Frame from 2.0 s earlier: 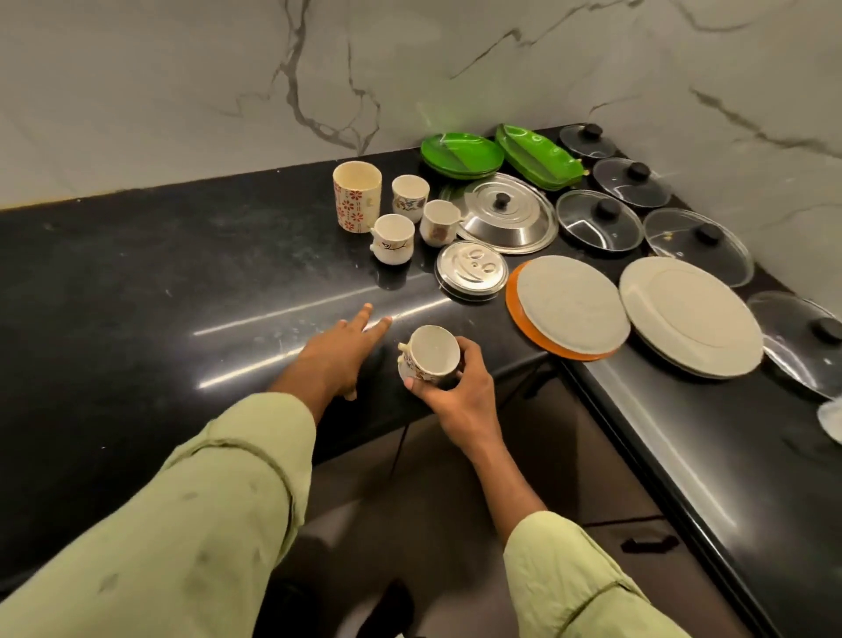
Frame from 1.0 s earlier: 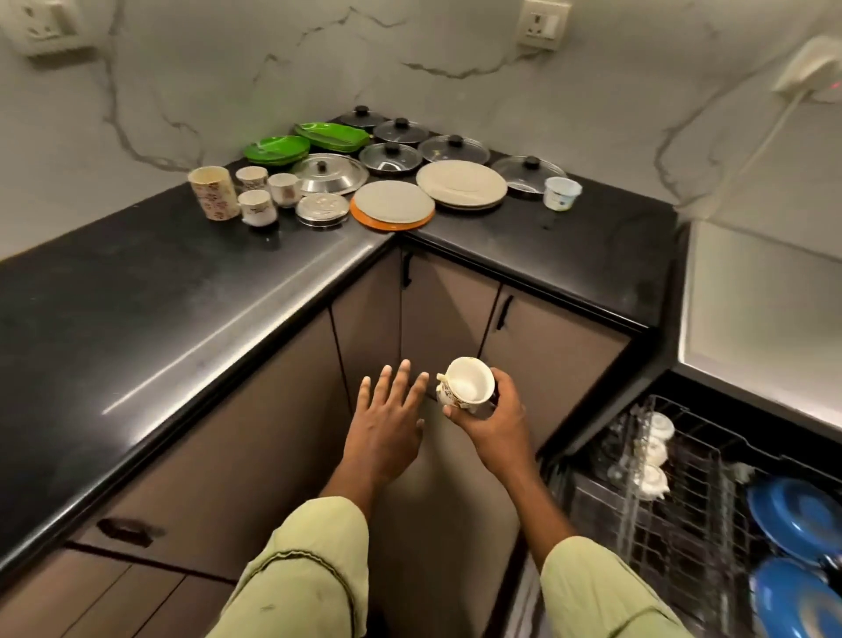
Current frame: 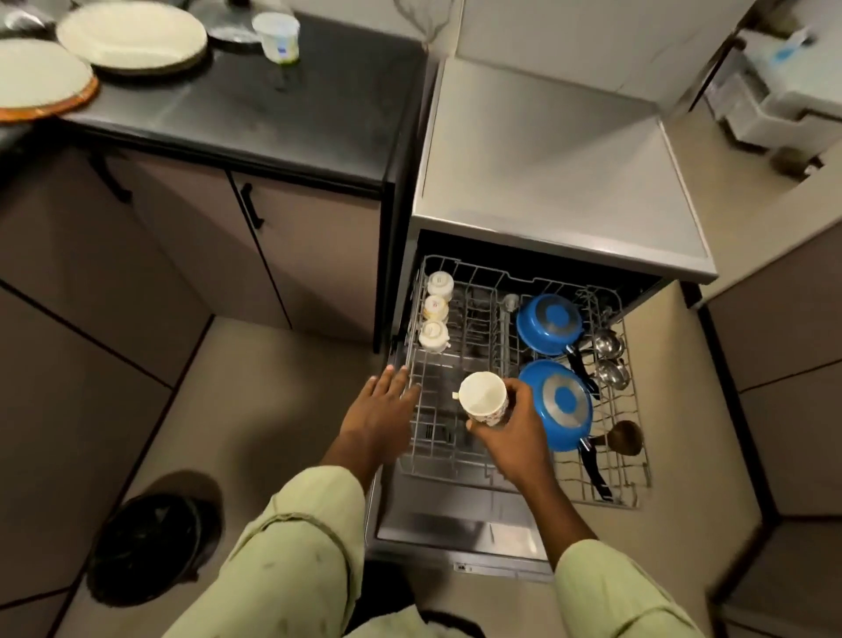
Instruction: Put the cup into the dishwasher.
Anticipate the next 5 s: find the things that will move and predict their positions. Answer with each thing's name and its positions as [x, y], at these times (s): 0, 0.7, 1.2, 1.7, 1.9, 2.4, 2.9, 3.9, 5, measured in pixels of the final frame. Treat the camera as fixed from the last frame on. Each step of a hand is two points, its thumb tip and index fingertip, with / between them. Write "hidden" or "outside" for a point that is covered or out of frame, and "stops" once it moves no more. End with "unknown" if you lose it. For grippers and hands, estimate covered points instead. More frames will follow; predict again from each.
small white teacup with yellowish base: [483, 397] [449, 373] [426, 360] stops
left hand: [405, 418]/[419, 373] [406, 399]/[422, 368] [408, 403]/[418, 374] [406, 404]/[416, 376] [404, 401]/[418, 375] [393, 427]/[396, 376] [383, 439]/[390, 377] outside outside
right hand: [468, 426]/[497, 386] [443, 385]/[456, 353] [425, 377]/[431, 340] [431, 391]/[447, 347] [433, 405]/[454, 361] [437, 429]/[455, 395] [421, 433]/[439, 384] [28, 293]/[40, 221] outside

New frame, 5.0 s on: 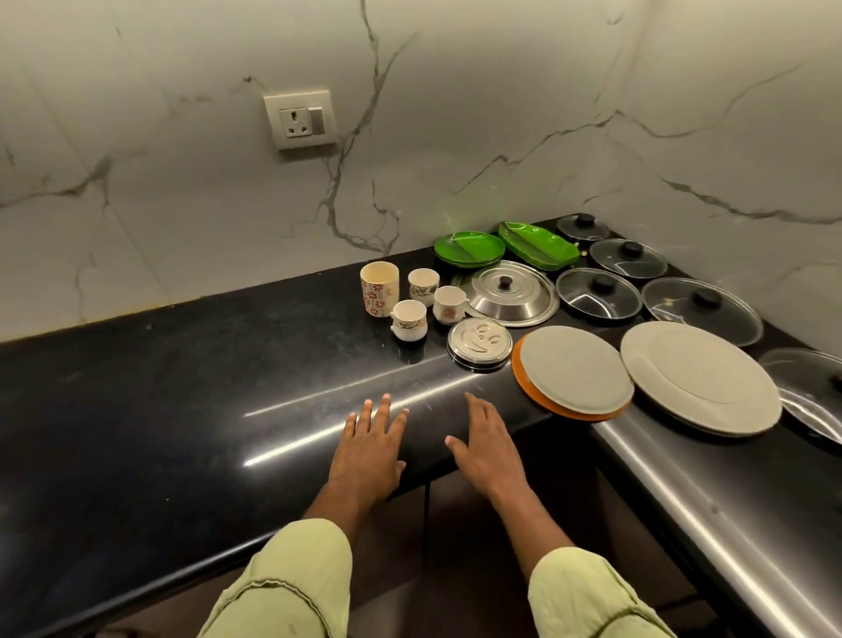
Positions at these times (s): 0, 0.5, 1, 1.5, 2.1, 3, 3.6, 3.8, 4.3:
small white teacup with dark pattern: [409, 321] [409, 321] [407, 319] [412, 326] [498, 384] outside outside hidden hidden
left hand: [403, 456]/[403, 399] [389, 436]/[398, 367] [389, 426]/[401, 365] [390, 416]/[403, 371] [440, 418]/[428, 368] outside/[487, 581] outside outside unknown
right hand: [447, 435]/[471, 388] [421, 364]/[437, 328] [398, 339]/[417, 309] [397, 342]/[419, 314] [474, 405]/[508, 368] outside outside unknown

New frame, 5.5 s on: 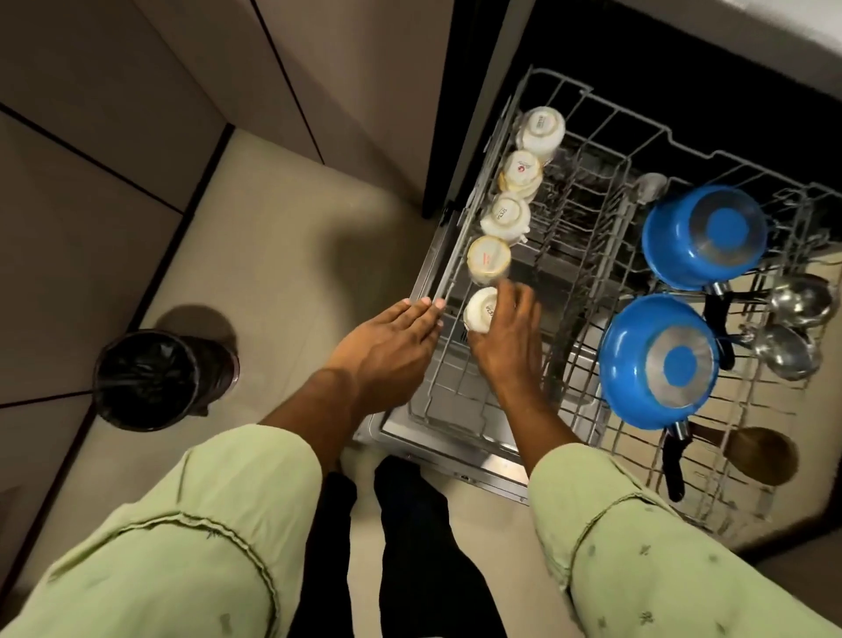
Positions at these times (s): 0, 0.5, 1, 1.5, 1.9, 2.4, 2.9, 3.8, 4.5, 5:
small white teacup with dark pattern: [483, 310] [464, 305] [473, 303] stops
left hand: [431, 351]/[451, 303] [434, 348]/[450, 301] [434, 355]/[448, 302] [353, 354]/[349, 278] outside outside outside outside outside outside
right hand: [474, 334]/[497, 283] [452, 336]/[473, 283] [479, 358]/[510, 314] [394, 341]/[417, 298] outside/[50, 120] outside outside outside outside outside

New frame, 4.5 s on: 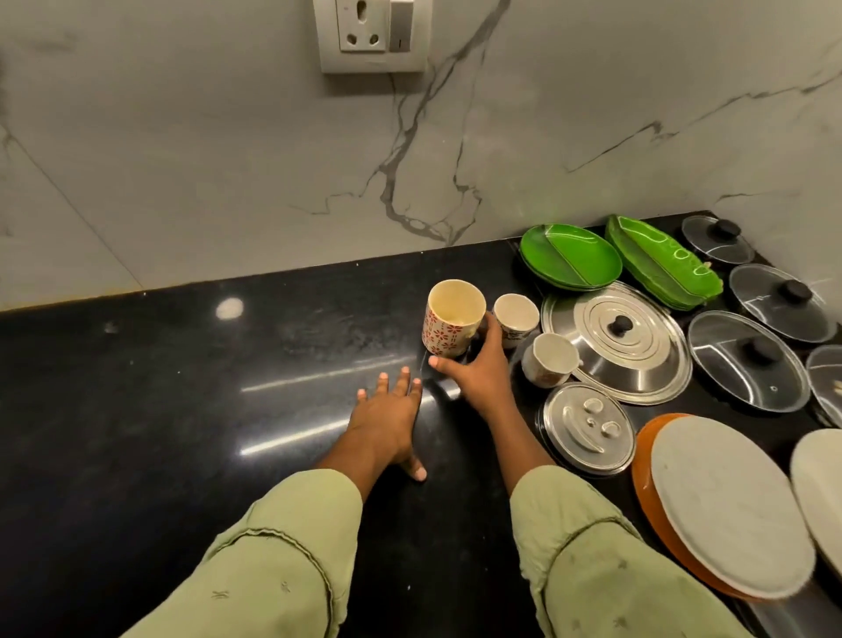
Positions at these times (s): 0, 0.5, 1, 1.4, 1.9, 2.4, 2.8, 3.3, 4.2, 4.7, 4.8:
large cream mug with red flowers: [453, 318] [454, 320] [495, 421] [584, 557] outside outside hidden hidden outside outside outside
left hand: [418, 473]/[416, 373] [416, 473]/[414, 372] [417, 473]/[417, 374] [501, 540]/[491, 460] outside outside outside unknown
right hand: [429, 365]/[483, 314] [424, 343]/[476, 303] [457, 454]/[518, 397] [529, 581]/[608, 515] outside outside unknown

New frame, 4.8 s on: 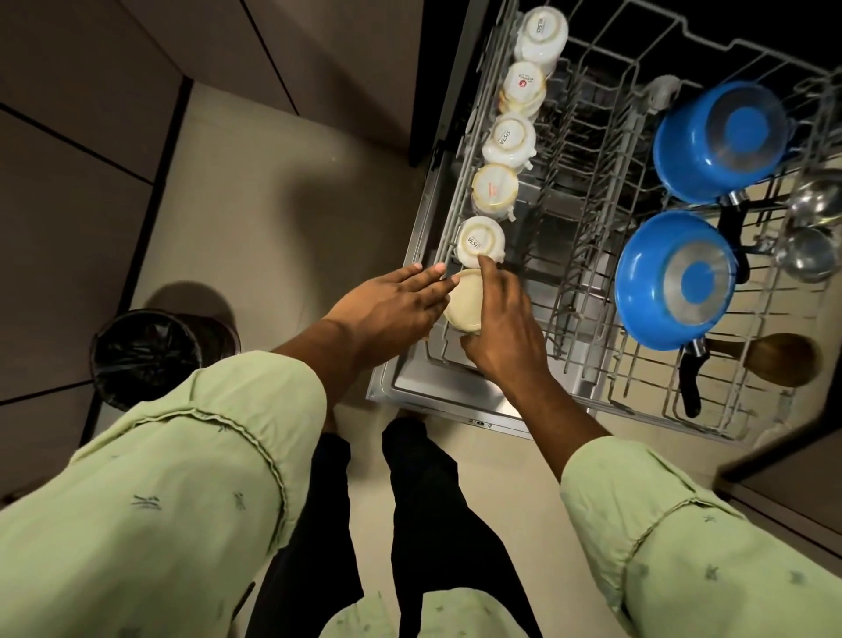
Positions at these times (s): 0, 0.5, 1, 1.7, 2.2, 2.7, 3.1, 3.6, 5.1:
left hand: [425, 318]/[460, 284] [418, 332]/[450, 261] [285, 334]/[263, 220] unknown
right hand: [463, 337]/[485, 254] [465, 337]/[512, 268] [305, 302]/[359, 189] unknown

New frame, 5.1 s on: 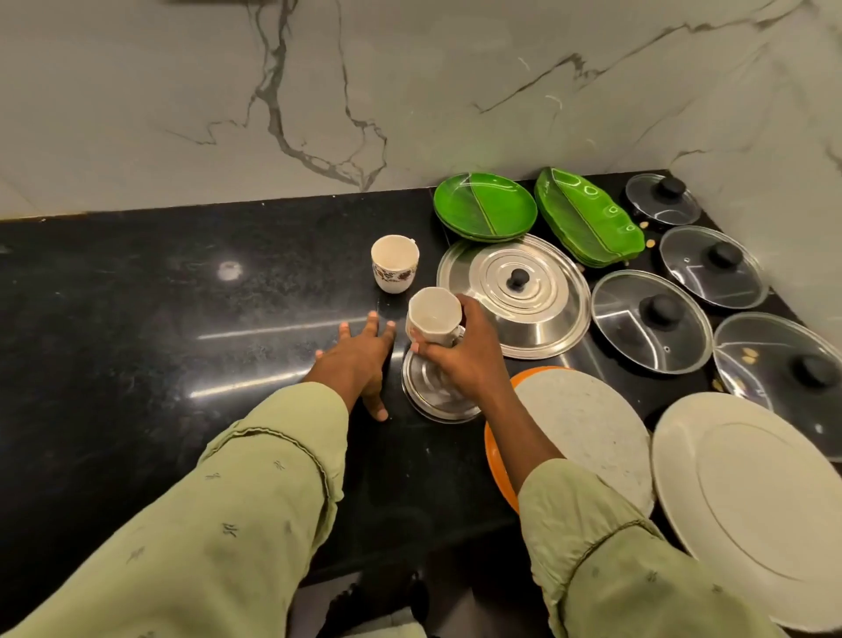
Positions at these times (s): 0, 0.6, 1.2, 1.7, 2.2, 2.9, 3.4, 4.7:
small white faceted cup with red motif: [434, 318] [468, 450] outside outside hidden hidden outside outside
left hand: [379, 417]/[389, 320] [388, 474]/[396, 411] outside outside outside unknown
right hand: [412, 345]/[443, 302] [420, 472]/[485, 430] outside outside unknown

